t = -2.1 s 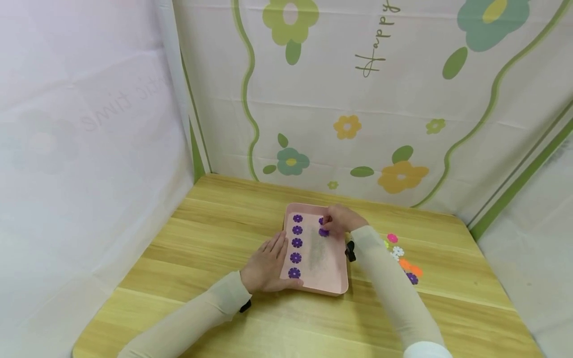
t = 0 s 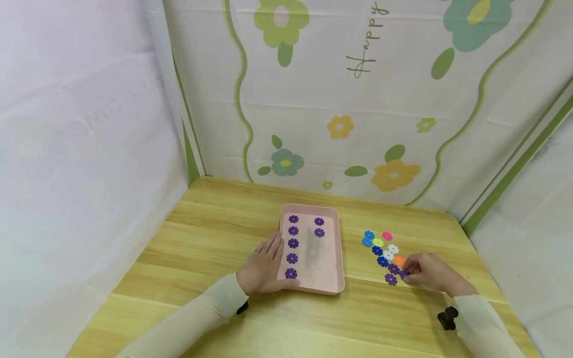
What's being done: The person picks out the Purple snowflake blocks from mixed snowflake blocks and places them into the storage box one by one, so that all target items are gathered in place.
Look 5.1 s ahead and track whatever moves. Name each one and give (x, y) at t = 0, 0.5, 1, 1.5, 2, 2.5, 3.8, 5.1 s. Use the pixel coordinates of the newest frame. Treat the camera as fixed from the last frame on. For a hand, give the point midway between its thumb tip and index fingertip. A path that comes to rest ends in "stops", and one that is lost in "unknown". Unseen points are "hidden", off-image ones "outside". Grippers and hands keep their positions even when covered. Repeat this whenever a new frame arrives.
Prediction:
purple snowflake block: (405, 273) (404, 271) (378, 254) (340, 241) (320, 241) (319, 246) stops
right hand: (407, 280) (408, 272) (381, 253) (343, 241) (323, 240) (319, 244) (400, 274) (397, 267)

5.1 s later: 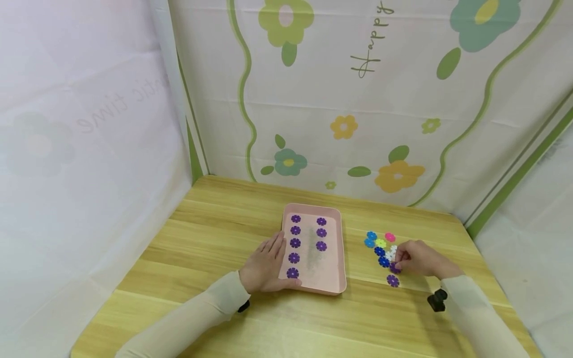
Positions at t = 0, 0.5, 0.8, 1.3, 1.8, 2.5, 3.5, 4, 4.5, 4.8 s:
purple snowflake block: (396, 267) (376, 255) (356, 249) (328, 251) (321, 258) stops
right hand: (399, 269) (380, 255) (358, 248) (330, 250) (323, 256) (327, 254) (394, 279) (394, 286) (395, 285) (392, 279)

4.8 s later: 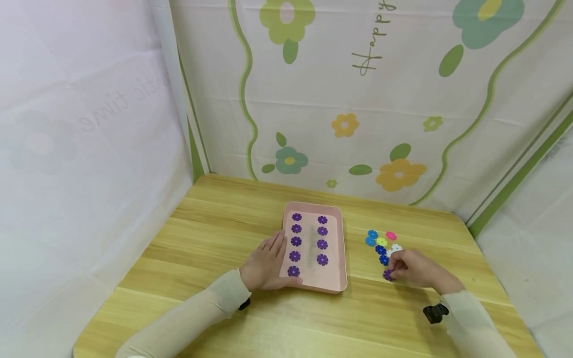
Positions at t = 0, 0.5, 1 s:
purple snowflake block: (389, 275) (370, 261) (338, 263)
right hand: (394, 278) (374, 263) (340, 263)

